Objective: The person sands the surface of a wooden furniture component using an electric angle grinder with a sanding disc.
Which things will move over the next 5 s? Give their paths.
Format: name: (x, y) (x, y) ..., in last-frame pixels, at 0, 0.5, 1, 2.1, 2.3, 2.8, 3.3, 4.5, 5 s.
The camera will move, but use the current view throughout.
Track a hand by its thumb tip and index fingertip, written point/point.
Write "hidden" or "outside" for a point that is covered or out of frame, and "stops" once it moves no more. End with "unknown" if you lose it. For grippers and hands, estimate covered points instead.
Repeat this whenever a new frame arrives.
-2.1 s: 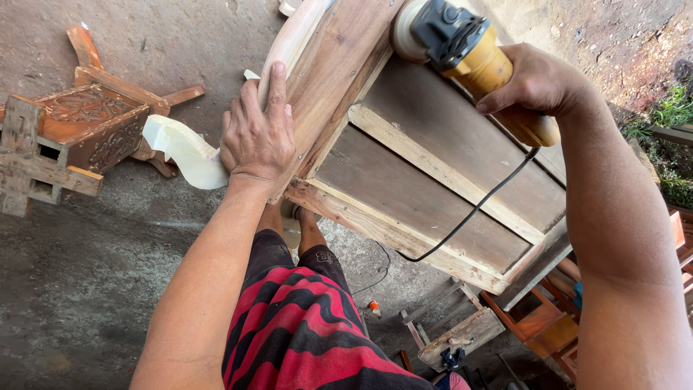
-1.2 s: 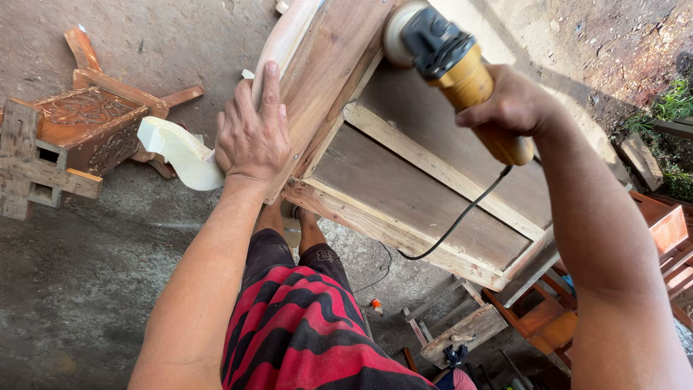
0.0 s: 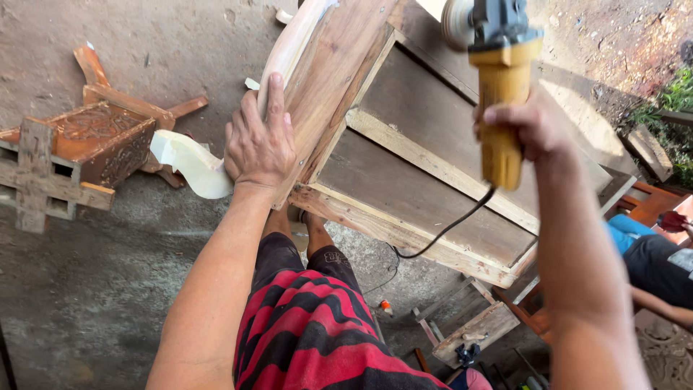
yellow electric angle grinder with sanding disc: (504, 81) (426, 96) (465, 138) (412, 89) (434, 101) (528, 164) (479, 141) (486, 131) (486, 193)
left hand: (285, 118)/(273, 74) (290, 118)/(271, 75) (284, 116)/(261, 71) (284, 111)/(263, 65) (282, 110)/(259, 65) (271, 116)/(249, 71) (271, 115)/(249, 70) (281, 112)/(258, 67) (227, 77)/(211, 28)
right hand: (488, 115)/(486, 88) (402, 119)/(410, 99) (437, 148)/(448, 137) (387, 103)/(394, 96) (406, 110)/(412, 101) (512, 163)/(511, 160) (465, 149)/(464, 143) (468, 140)/(468, 135) (496, 180)/(488, 177)

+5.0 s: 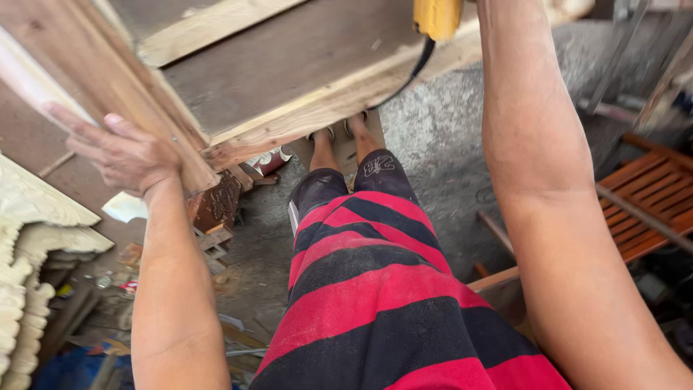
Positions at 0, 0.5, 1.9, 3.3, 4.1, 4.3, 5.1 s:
yellow electric angle grinder with sanding disc: (437, 13) (488, 53) (328, 26) outside outside outside outside
left hand: (111, 132)/(52, 115) (407, 176)/(420, 134) (284, 115)/(252, 68) (290, 116)/(262, 68) (287, 116)/(255, 71) (286, 115)/(253, 69) (288, 116)/(258, 68)
right hand: outside (474, 88)/(457, 56) (316, 84)/(322, 41) (300, 27)/outside outside outside outside

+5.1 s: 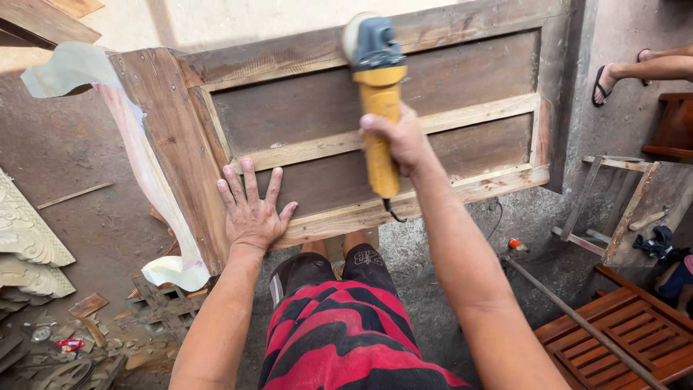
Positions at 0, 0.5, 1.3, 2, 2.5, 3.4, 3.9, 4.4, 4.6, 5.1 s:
yellow electric angle grinder with sanding disc: (380, 101) (392, 104) (264, 133) (376, 108) (243, 143) (293, 130) (374, 114) (314, 121) (261, 136) (277, 127)
right hand: (365, 117)/(369, 108) (377, 120)/(382, 110) (254, 160)/(262, 145) (356, 122)/(366, 119) (235, 168)/(245, 149) (279, 154)/(289, 142) (353, 131)/(364, 123) (297, 140)/(310, 131) (250, 155)/(260, 145) (260, 147)/(272, 138)

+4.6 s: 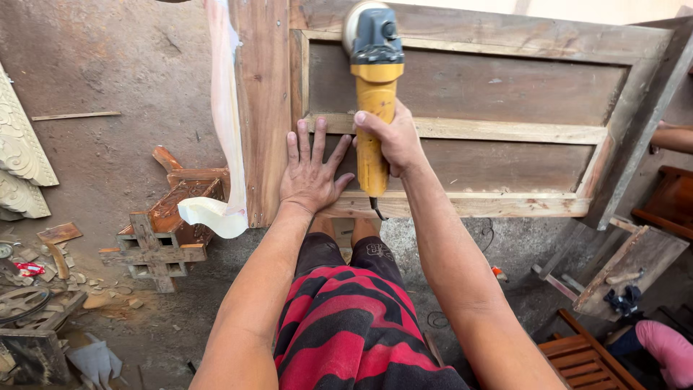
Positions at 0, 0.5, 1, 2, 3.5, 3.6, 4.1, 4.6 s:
yellow electric angle grinder with sanding disc: (375, 96) (397, 91) (477, 90) (385, 86) (348, 92) (347, 93) (382, 95) (427, 98)
right hand: (361, 113)/(365, 106) (377, 107)/(382, 102) (455, 103)/(455, 99) (369, 102)/(369, 93) (333, 115)/(339, 107) (332, 116)/(338, 108) (363, 114)/(369, 108) (407, 113)/(409, 109)

